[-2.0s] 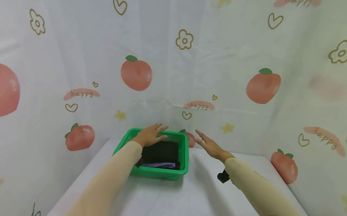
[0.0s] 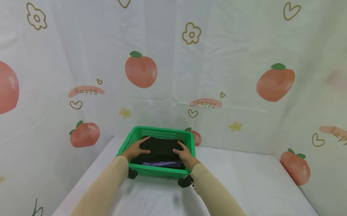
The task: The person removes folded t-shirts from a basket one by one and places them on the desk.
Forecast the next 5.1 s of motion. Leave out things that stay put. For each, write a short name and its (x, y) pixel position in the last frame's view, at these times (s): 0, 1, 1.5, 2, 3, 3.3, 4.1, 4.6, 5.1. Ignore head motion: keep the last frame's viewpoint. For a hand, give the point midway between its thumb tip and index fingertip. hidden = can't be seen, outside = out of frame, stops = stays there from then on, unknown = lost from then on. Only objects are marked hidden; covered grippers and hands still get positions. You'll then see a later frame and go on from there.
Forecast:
folded black t-shirt: (159, 149) (159, 148) (166, 143) (180, 141) (209, 145) (218, 147) (227, 155) (226, 161) (225, 164)
left hand: (147, 146) (145, 143) (152, 138) (167, 135) (194, 139) (202, 141) (210, 149) (209, 155) (208, 158)
right hand: (174, 146) (174, 145) (182, 139) (197, 138) (226, 143) (234, 146) (242, 155) (240, 161) (239, 164)

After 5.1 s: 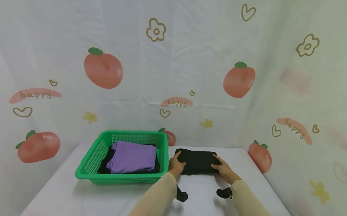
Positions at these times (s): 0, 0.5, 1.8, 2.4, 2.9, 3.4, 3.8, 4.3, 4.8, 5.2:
folded purple t-shirt: (133, 158) (133, 158) (133, 158) (128, 159) (129, 159) (128, 160) (127, 160) (126, 159) (125, 157) (133, 158)
left hand: (182, 158) (180, 153) (121, 148) (124, 150) (126, 155) (125, 157) (125, 156) (121, 154) (119, 150) (125, 150)
right hand: (211, 161) (202, 150) (146, 151) (143, 154) (142, 157) (141, 158) (141, 158) (141, 156) (143, 150) (151, 150)

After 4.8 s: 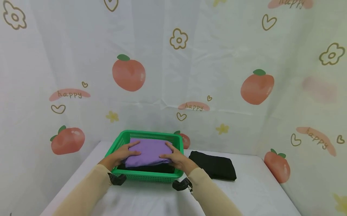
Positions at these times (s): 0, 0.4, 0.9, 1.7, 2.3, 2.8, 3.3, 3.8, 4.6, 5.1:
folded purple t-shirt: (150, 153) (157, 154) (166, 160) (180, 170) (194, 175) (208, 177) (225, 185) (241, 192) (257, 197) (258, 201)
left hand: (139, 148) (144, 149) (152, 155) (168, 166) (180, 170) (194, 173) (211, 180) (228, 188) (242, 194) (242, 199)
right hand: (161, 150) (169, 150) (179, 157) (193, 166) (208, 172) (223, 176) (242, 180) (257, 189) (271, 192) (273, 197)

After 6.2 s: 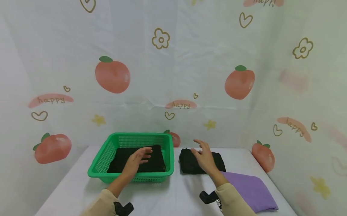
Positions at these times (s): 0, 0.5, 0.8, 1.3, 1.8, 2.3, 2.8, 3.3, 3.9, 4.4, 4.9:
folded black t-shirt: (137, 160) (137, 160) (137, 160) (137, 160) (137, 160) (136, 161) (138, 162) (137, 160) (136, 157) (136, 152) (144, 152)
left hand: (147, 151) (115, 142) (115, 143) (118, 146) (120, 147) (125, 154) (124, 160) (122, 157) (121, 150) (119, 145) (126, 146)
right hand: (192, 145) (150, 150) (148, 152) (146, 155) (149, 155) (149, 158) (150, 159) (151, 156) (153, 150) (153, 144) (163, 145)

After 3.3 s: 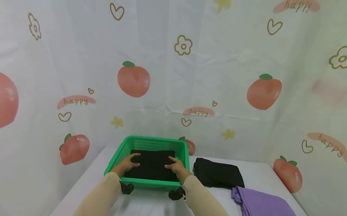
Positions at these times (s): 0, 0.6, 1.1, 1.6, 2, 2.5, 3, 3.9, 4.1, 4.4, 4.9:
folded black t-shirt: (152, 165) (152, 162) (152, 156) (161, 158) (172, 164) (184, 173) (197, 181) (214, 191) (218, 192) (223, 197) hidden
left hand: (138, 161) (137, 153) (135, 149) (143, 149) (152, 154) (163, 163) (174, 168) (193, 179) (196, 181) (202, 187) unknown
right hand: (165, 162) (168, 156) (169, 150) (179, 152) (190, 157) (202, 166) (215, 173) (235, 184) (237, 185) (243, 191) unknown

